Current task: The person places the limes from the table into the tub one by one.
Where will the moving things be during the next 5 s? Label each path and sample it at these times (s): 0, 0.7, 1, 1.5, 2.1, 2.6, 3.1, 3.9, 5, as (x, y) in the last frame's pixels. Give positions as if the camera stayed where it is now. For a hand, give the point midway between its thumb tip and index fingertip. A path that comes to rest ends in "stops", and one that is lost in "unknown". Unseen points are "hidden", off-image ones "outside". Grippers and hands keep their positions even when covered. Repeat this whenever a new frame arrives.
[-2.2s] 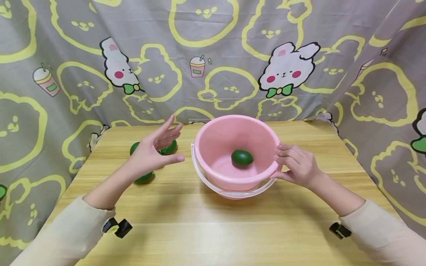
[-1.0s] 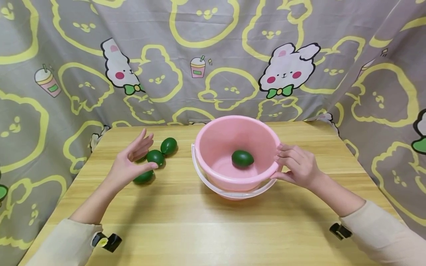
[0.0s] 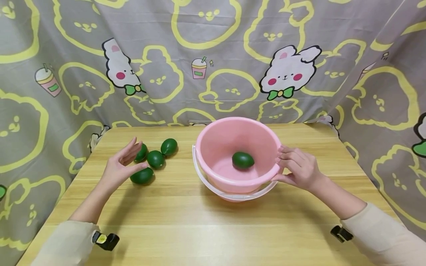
left hand: (140, 151) (140, 157) (140, 162) (142, 165) (144, 168) (145, 171) (146, 171) (146, 171) (149, 169)

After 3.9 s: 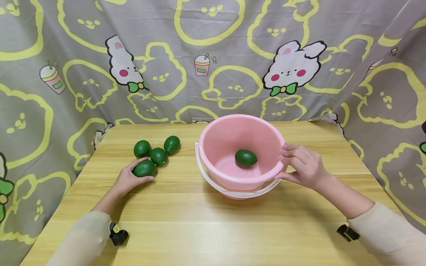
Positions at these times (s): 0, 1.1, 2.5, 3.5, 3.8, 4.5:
green lime: (144, 169) (147, 168) (158, 167) (166, 168) (168, 167) (168, 165)
left hand: (150, 168) (152, 166) (164, 168) (174, 168) (175, 167) (176, 164)

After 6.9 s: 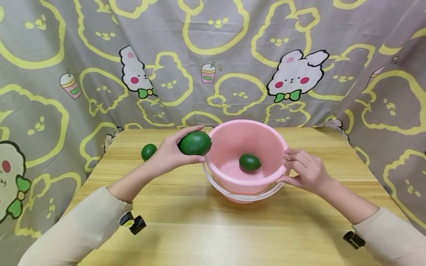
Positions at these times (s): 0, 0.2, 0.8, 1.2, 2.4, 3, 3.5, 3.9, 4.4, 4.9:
green lime: (195, 143) (198, 139) (217, 140) (226, 136) (245, 175) stops
left hand: (204, 142) (208, 138) (226, 139) (236, 136) (239, 131) (231, 128) (219, 125) (210, 122) (196, 115) (186, 112)

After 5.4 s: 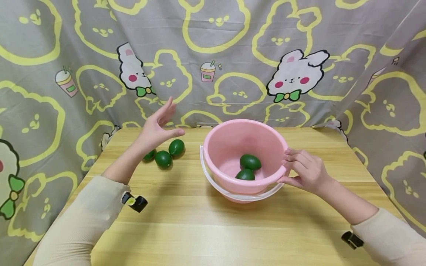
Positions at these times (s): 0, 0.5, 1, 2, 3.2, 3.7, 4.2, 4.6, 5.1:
left hand: (178, 113) (171, 113) (166, 118) (162, 130) (157, 140) (155, 142) (157, 145) (158, 146) (162, 147)

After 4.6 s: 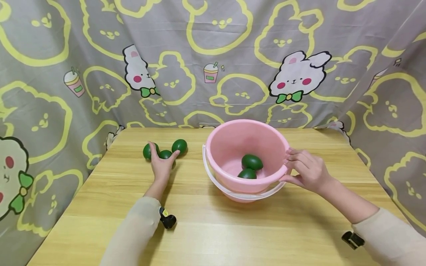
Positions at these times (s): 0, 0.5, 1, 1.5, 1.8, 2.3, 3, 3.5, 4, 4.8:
green lime: (166, 158) (166, 158) (166, 158) (168, 157) (167, 157) (167, 158) (167, 160) (169, 162) (171, 163) (175, 167)
left hand: (162, 145) (166, 146) (168, 149) (169, 150) (168, 151) (168, 153) (169, 156) (171, 158) (175, 160) (180, 164)

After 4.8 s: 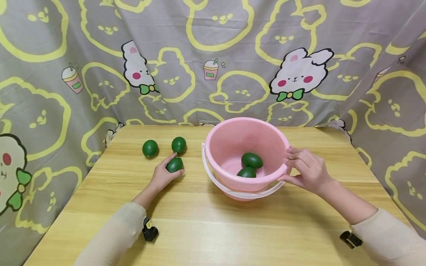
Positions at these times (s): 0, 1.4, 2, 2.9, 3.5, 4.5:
green lime: (174, 165) (180, 172) (179, 174) (175, 168) (176, 161) (192, 148)
left hand: (179, 162) (187, 171) (187, 174) (184, 166) (186, 160) (203, 147)

